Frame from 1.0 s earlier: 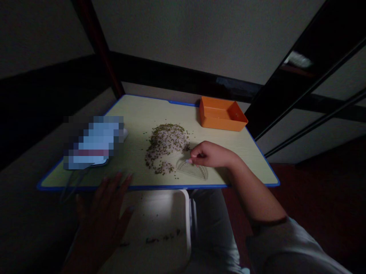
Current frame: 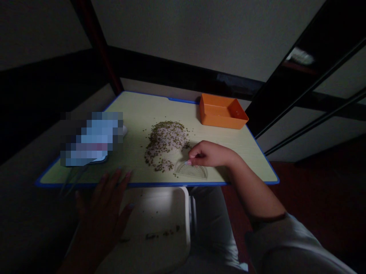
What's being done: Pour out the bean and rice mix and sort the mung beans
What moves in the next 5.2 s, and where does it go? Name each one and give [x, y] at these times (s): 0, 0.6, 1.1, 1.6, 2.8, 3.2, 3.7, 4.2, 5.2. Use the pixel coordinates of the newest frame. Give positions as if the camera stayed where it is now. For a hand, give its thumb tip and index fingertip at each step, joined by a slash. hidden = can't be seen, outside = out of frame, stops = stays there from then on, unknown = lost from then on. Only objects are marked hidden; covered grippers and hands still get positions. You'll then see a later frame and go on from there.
clear plastic protractor: [192, 170] [190, 170] [188, 171] [182, 174] [181, 162] [186, 152] [185, 161] stops
right hand: [187, 165]/[201, 165] [186, 164]/[199, 166] [183, 164]/[198, 162] [178, 167]/[192, 165] [176, 156]/[192, 158] [184, 145]/[195, 150] [181, 155]/[189, 162] stops

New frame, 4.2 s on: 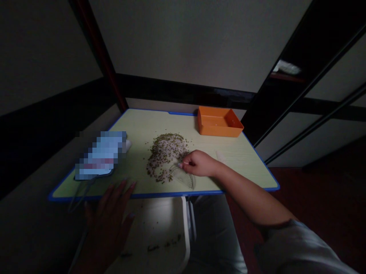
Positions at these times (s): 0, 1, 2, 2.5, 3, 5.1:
clear plastic protractor: [183, 174] [185, 174] [185, 173] [191, 170] [197, 167] [216, 151]
right hand: [180, 167]/[192, 170] [182, 166]/[192, 171] [184, 164]/[192, 168] [191, 161]/[198, 165] [197, 158]/[203, 161] [217, 143]/[221, 151]

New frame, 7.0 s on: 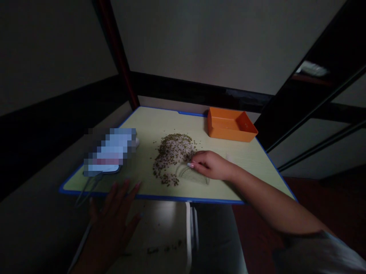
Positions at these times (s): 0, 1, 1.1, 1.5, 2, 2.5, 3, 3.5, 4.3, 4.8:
clear plastic protractor: [194, 173] [188, 178] [189, 177] [188, 180] [192, 169] [194, 169] [194, 170] [191, 171] [191, 166] [191, 168]
right hand: [190, 166]/[200, 171] [185, 170]/[196, 176] [185, 168]/[196, 174] [182, 171]/[193, 177] [188, 160]/[198, 167] [189, 161]/[197, 167] [189, 161]/[199, 166] [188, 162]/[197, 169] [185, 158]/[191, 161] [184, 161]/[190, 163]

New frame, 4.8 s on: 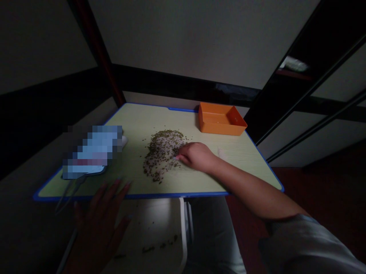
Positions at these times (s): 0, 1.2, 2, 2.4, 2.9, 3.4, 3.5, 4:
clear plastic protractor: [182, 164] [181, 165] [178, 167] [176, 173] [172, 174] [171, 177] [172, 178] [173, 184]
right hand: [175, 158]/[182, 159] [172, 161]/[181, 164] [170, 160]/[178, 162] [169, 168]/[176, 169] [165, 172]/[173, 168] [165, 174]/[171, 171] [167, 175]/[173, 171] [173, 175]/[182, 184]

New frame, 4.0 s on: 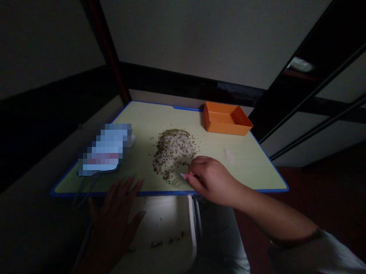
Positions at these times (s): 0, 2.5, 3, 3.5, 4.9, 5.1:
clear plastic protractor: [184, 182] [235, 164] [211, 153] [207, 146] [214, 167] [217, 174]
right hand: [184, 173]/[192, 182] [239, 154]/[237, 161] [213, 149]/[218, 154] [208, 144]/[211, 146] [213, 160]/[218, 164] [216, 168]/[221, 174]

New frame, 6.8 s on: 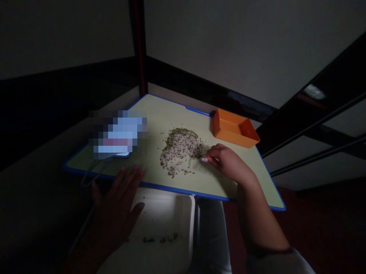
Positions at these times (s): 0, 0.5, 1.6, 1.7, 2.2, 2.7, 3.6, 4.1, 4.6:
clear plastic protractor: [202, 165] [208, 174] [204, 174] [203, 176] [200, 183] [194, 183] [206, 166] [197, 174] [200, 173]
left hand: [139, 200]/[140, 173] [134, 198]/[139, 173] [136, 196]/[141, 172] [136, 196]/[141, 172] [136, 196]/[140, 171] [137, 196]/[141, 171] [139, 194]/[142, 170] [142, 197]/[143, 171] [149, 201]/[144, 172]
right hand: [203, 160]/[208, 166] [202, 165]/[211, 171] [199, 165]/[205, 171] [198, 167]/[204, 173] [196, 173]/[204, 179] [191, 174]/[200, 180] [206, 157]/[210, 162] [194, 166]/[198, 171] [197, 163]/[206, 171]

